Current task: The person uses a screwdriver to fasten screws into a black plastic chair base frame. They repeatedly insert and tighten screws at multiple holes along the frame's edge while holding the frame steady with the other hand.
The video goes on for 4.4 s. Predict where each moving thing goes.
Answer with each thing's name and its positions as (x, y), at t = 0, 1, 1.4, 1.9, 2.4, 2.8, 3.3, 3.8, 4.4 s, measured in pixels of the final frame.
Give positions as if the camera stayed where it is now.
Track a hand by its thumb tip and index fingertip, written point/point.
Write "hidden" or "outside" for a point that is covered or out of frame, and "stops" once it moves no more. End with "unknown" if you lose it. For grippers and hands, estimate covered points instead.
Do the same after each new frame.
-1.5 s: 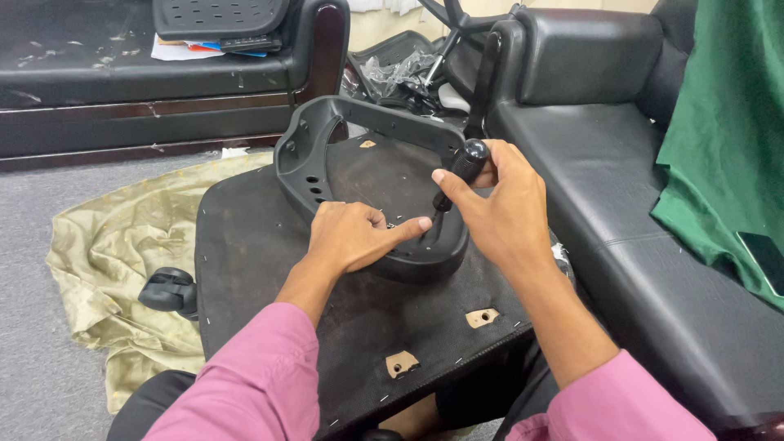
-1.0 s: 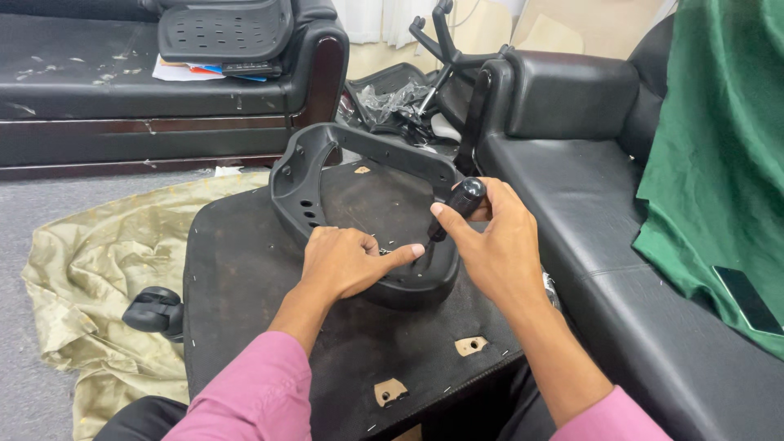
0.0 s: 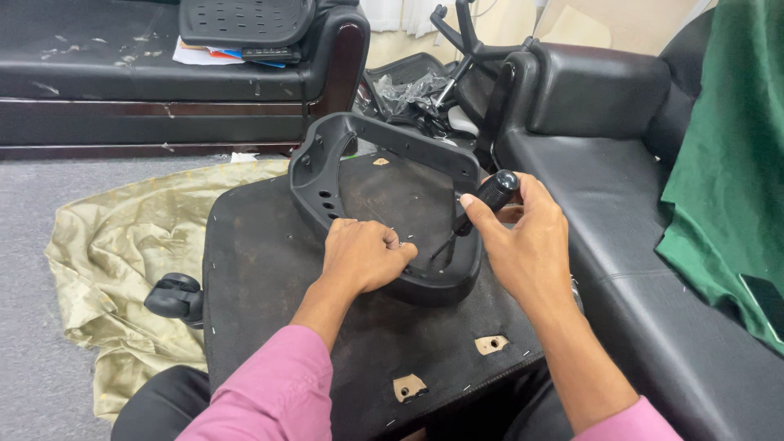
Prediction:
black-handled screwdriver: (478, 208) (476, 209) (472, 209) (481, 202) (481, 201) (480, 201) (473, 199) (486, 198) (495, 196)
left hand: (408, 253)/(387, 269) (406, 247)/(393, 256) (408, 247)/(392, 254) (408, 244)/(393, 216) (404, 240)/(396, 232) (402, 241)/(398, 232) (401, 244)/(398, 235) (372, 218)/(388, 209) (364, 219)/(379, 218)
right hand: (466, 199)/(486, 191) (472, 204)/(490, 188) (468, 203)/(484, 188) (483, 193)/(500, 182) (484, 187)/(499, 179) (486, 187)/(498, 179) (470, 191)/(488, 174) (489, 188)/(506, 169) (500, 184)/(517, 165)

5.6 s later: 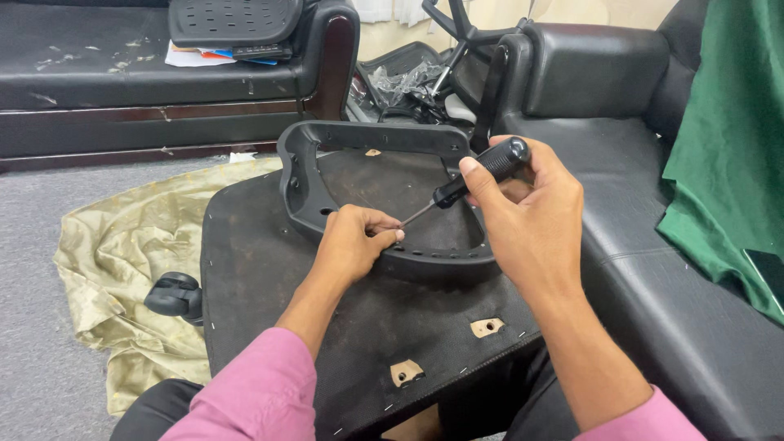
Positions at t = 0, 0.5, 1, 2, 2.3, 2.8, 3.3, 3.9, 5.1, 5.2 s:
black-handled screwdriver: (468, 178) (467, 179) (457, 168) (439, 164) (436, 166) (436, 163) (432, 170) (438, 164) (430, 164) (431, 164)
left hand: (398, 235)/(396, 225) (402, 244)/(406, 232) (404, 250)/(404, 239) (406, 249)/(399, 239) stops
right hand: (468, 163)/(489, 145) (460, 159)/(498, 120) (453, 146)/(483, 109) (438, 130)/(461, 111) (433, 119)/(451, 101) (446, 115)/(454, 98) (431, 126)/(443, 103) (455, 138)/(465, 103) (437, 125)/(442, 98) (437, 126)/(454, 99)

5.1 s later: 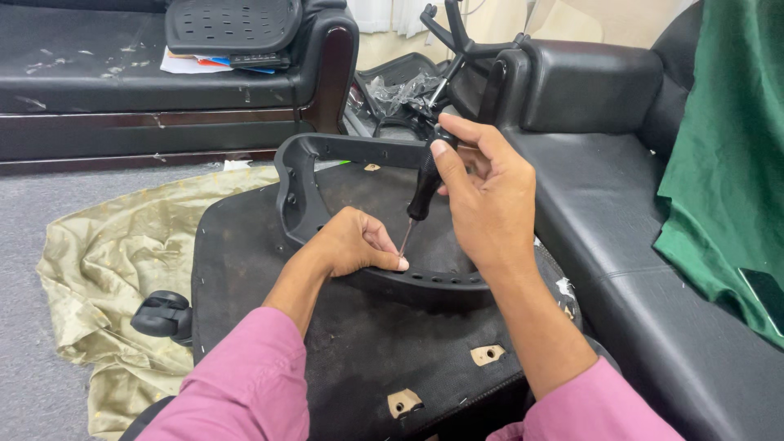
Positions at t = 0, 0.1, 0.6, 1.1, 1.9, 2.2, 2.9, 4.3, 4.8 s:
right hand: (434, 147)/(439, 119) (433, 148)/(451, 121) (435, 144)/(449, 124) (427, 151)/(439, 129) (423, 161)/(435, 133) (433, 157)/(438, 123) (456, 162)/(454, 126) (427, 149)/(441, 133) (432, 137)/(438, 121)

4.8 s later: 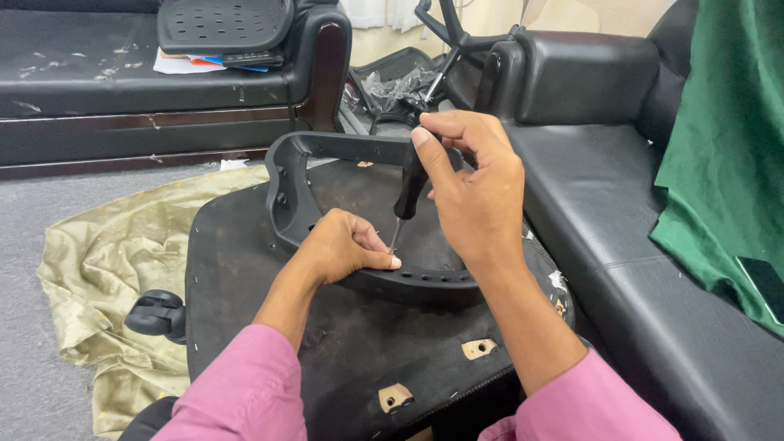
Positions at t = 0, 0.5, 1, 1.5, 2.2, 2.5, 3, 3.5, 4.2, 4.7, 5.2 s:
right hand: (416, 135)/(422, 119) (419, 154)/(434, 119) (430, 143)/(435, 123) (423, 149)/(426, 126) (419, 152)/(424, 122) (412, 159)/(427, 126) (411, 161)/(430, 120) (415, 159)/(437, 121) (422, 149)/(425, 116) stops

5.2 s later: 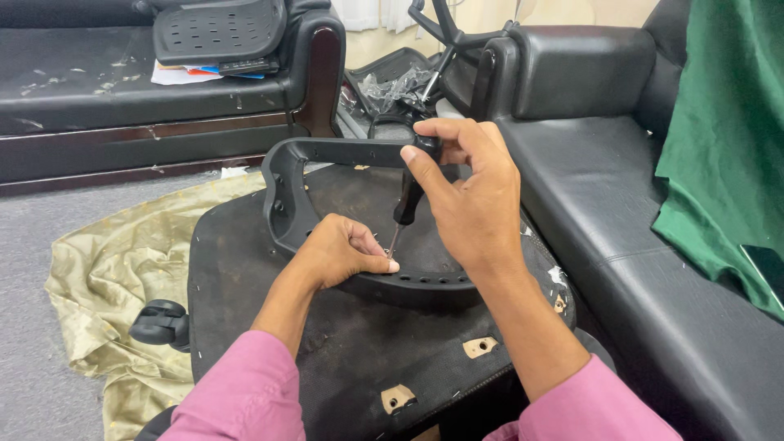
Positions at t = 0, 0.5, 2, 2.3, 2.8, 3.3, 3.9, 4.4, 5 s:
right hand: (409, 152)/(421, 127) (409, 145)/(406, 118) (412, 155)/(412, 124) (411, 155)/(415, 122) (409, 157)/(421, 129) (396, 155)/(416, 125) (391, 166)/(404, 124) (391, 159)/(403, 128) (418, 158)/(424, 132)

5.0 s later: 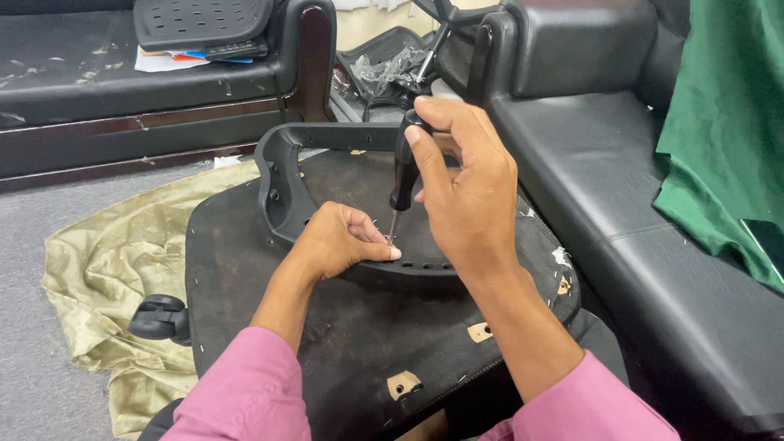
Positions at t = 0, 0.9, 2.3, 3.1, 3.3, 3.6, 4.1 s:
right hand: (413, 142)/(419, 114) (393, 144)/(406, 113) (419, 128)/(417, 104) (412, 131)/(411, 107) (409, 123)/(423, 109) (402, 124)/(418, 114) (414, 125)/(411, 112)

